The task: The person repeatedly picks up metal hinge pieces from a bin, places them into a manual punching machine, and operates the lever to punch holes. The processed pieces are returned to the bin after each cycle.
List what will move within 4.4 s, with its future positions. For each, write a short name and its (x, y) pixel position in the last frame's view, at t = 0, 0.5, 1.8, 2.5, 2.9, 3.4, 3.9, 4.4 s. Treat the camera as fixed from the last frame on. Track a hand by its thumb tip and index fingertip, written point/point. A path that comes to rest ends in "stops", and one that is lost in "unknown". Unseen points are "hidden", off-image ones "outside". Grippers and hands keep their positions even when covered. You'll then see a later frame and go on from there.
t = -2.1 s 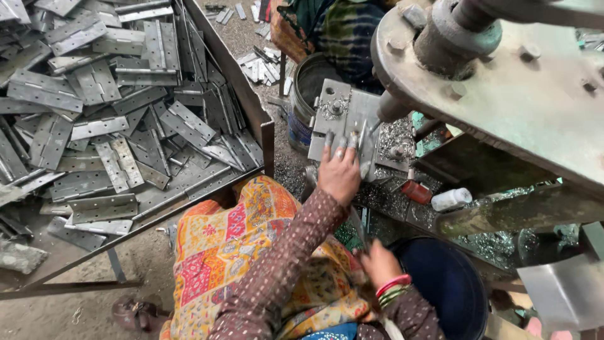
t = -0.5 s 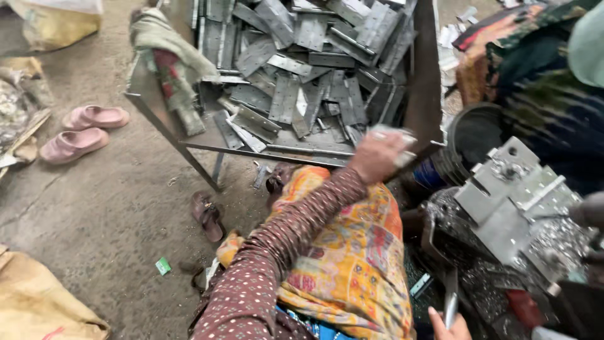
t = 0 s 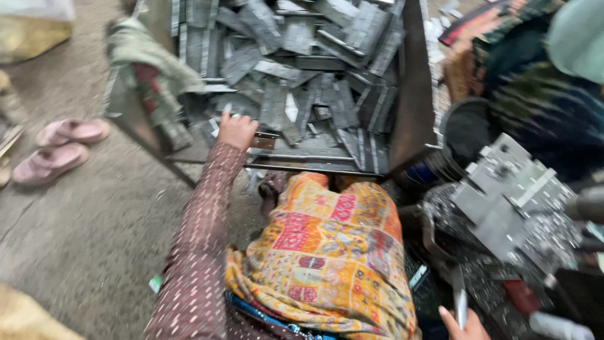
metal machine lever handle: (460, 302) (450, 290) (420, 288) (440, 286) (427, 292) (428, 294) (450, 294) (448, 296)
steel hinge: (535, 190) (535, 190) (553, 177) hidden hidden hidden hidden hidden
steel hinge: (255, 139) (482, 189) (507, 216) (517, 195) (522, 188) (529, 181) (531, 242) (474, 191)
left hand: (253, 126)/(253, 127) (470, 215)/(494, 196) (489, 232)/(493, 218) (498, 215)/(498, 207) (495, 211)/(496, 205) (515, 196)/(518, 189) (508, 250)/(517, 244) (495, 230)/(514, 224)
right hand: (438, 291)/(449, 294) (433, 297)/(449, 305) (405, 290)/(416, 294) (427, 296)/(440, 301) (415, 296)/(426, 301) (417, 298)/(424, 304) (436, 294)/(447, 302) (434, 296)/(445, 304)

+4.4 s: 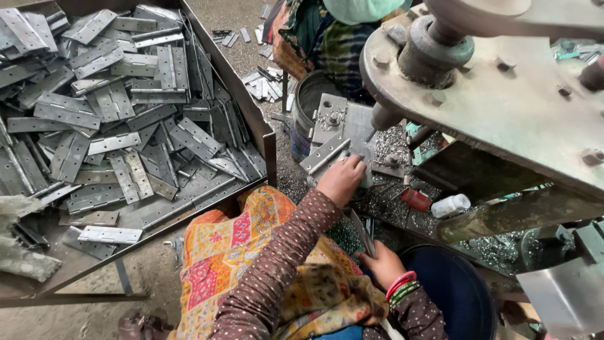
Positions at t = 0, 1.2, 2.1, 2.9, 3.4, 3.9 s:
metal machine lever handle: (368, 244) (369, 236) (367, 241) (357, 254) (370, 246) (384, 237)
steel hinge: (326, 154) (356, 158) (358, 142) (357, 124) stops
steel hinge: (131, 177) (131, 177) (131, 177) (131, 177) (131, 177) (149, 177)
left hand: (355, 174)/(363, 162) (351, 177)/(347, 166) (353, 166)/(352, 159) (353, 151)/(353, 146) (179, 177)/(161, 172) (148, 199)/(137, 195)

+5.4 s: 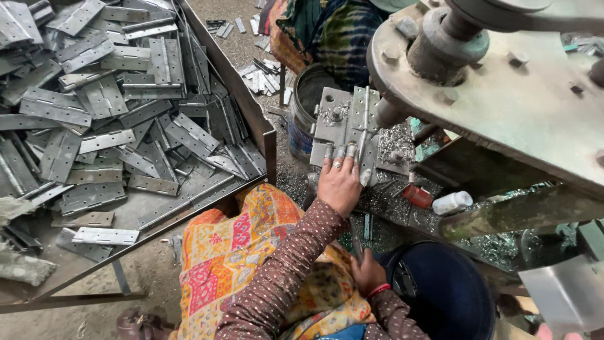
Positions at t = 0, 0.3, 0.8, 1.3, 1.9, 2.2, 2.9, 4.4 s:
metal machine lever handle: (358, 249) (373, 238) (367, 235) (365, 244) (358, 248) (370, 238) (372, 236) (362, 243)
steel hinge: (365, 110) (369, 96) hidden hidden hidden hidden hidden hidden
steel hinge: (360, 158) (363, 139) (360, 135) (364, 129) (365, 114) (360, 123) (363, 147) (360, 151)
left hand: (358, 175)/(354, 159) (359, 163)/(356, 149) (357, 167)/(355, 157) (363, 154)/(361, 146) (360, 138)/(357, 133) (357, 150)/(356, 148) (356, 178)/(357, 167) (355, 169)/(353, 153)
right hand: (352, 257)/(362, 252) (368, 255)/(380, 252) (363, 250)/(374, 247) (362, 255)/(373, 250) (352, 251)/(362, 249) (362, 251)/(375, 249) (362, 247)/(376, 247) (354, 251)/(366, 249)

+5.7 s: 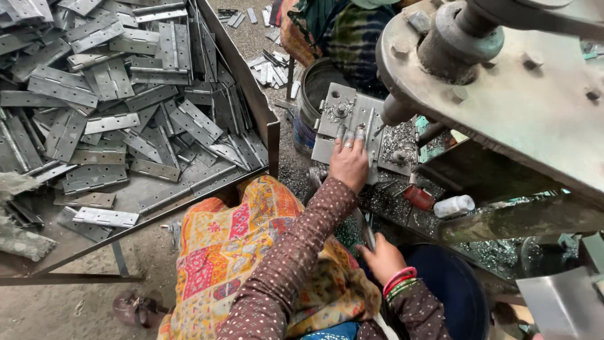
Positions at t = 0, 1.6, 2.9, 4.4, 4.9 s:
metal machine lever handle: (369, 236) (381, 236) (370, 238) (361, 245) (360, 248)
steel hinge: (367, 132) (372, 118) (372, 118) hidden hidden
steel hinge: (142, 146) (133, 153) (369, 165) (371, 128) (369, 119)
left hand: (362, 154)/(360, 147) (171, 161)/(155, 154) (371, 190)/(357, 171) (364, 157)/(361, 153) (363, 145)/(363, 143)
right hand: (363, 251)/(374, 248) (367, 241)/(376, 244) (360, 249)/(374, 246) (354, 256)/(366, 252) (353, 258)/(363, 256)

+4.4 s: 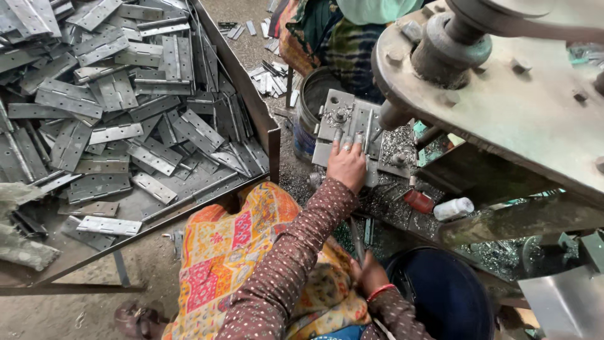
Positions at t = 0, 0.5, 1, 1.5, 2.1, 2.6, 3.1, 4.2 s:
metal machine lever handle: (360, 250) (359, 253) (371, 243) (370, 245) (360, 251) (356, 249) (356, 247) (364, 248)
steel hinge: (365, 132) (364, 123) (362, 181) (344, 151) (360, 157) (358, 155) (362, 141) (363, 122)
left hand: (360, 161)/(357, 157) (358, 149)/(359, 147) (352, 201)/(354, 189) (354, 167)/(354, 160) (357, 173)/(352, 161) (353, 180)/(351, 167) (356, 162)/(353, 155) (361, 150)/(357, 146)

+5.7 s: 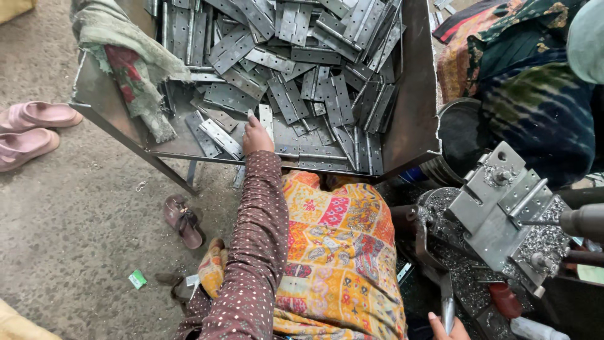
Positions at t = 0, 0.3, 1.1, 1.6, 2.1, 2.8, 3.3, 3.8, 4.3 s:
metal machine lever handle: (448, 310) (443, 301) (443, 300) (445, 300) (446, 300) (451, 304) (454, 295) stops
steel hinge: (527, 198) (527, 198) (527, 198) (527, 198) (527, 198) (527, 198) (527, 198) (527, 198) (542, 182)
steel hinge: (265, 123) (284, 127) (430, 117) (575, 241) (540, 248) (550, 256) (523, 237) (521, 241) (543, 232)
left hand: (259, 129)/(251, 118) (273, 129)/(263, 112) (380, 138)/(375, 108) (476, 223)/(508, 201) (467, 229)/(481, 224) (469, 245)/(496, 224) (474, 251)/(498, 250) (485, 255)/(494, 253) (482, 243)/(492, 226)
right hand: (426, 307)/(431, 313) (426, 304)/(431, 312) (431, 302)/(438, 312) (432, 302)/(441, 309) (433, 301)/(444, 311) (439, 306)/(448, 313) (436, 297)/(445, 305) (433, 300)/(445, 310) (436, 301)/(449, 307)

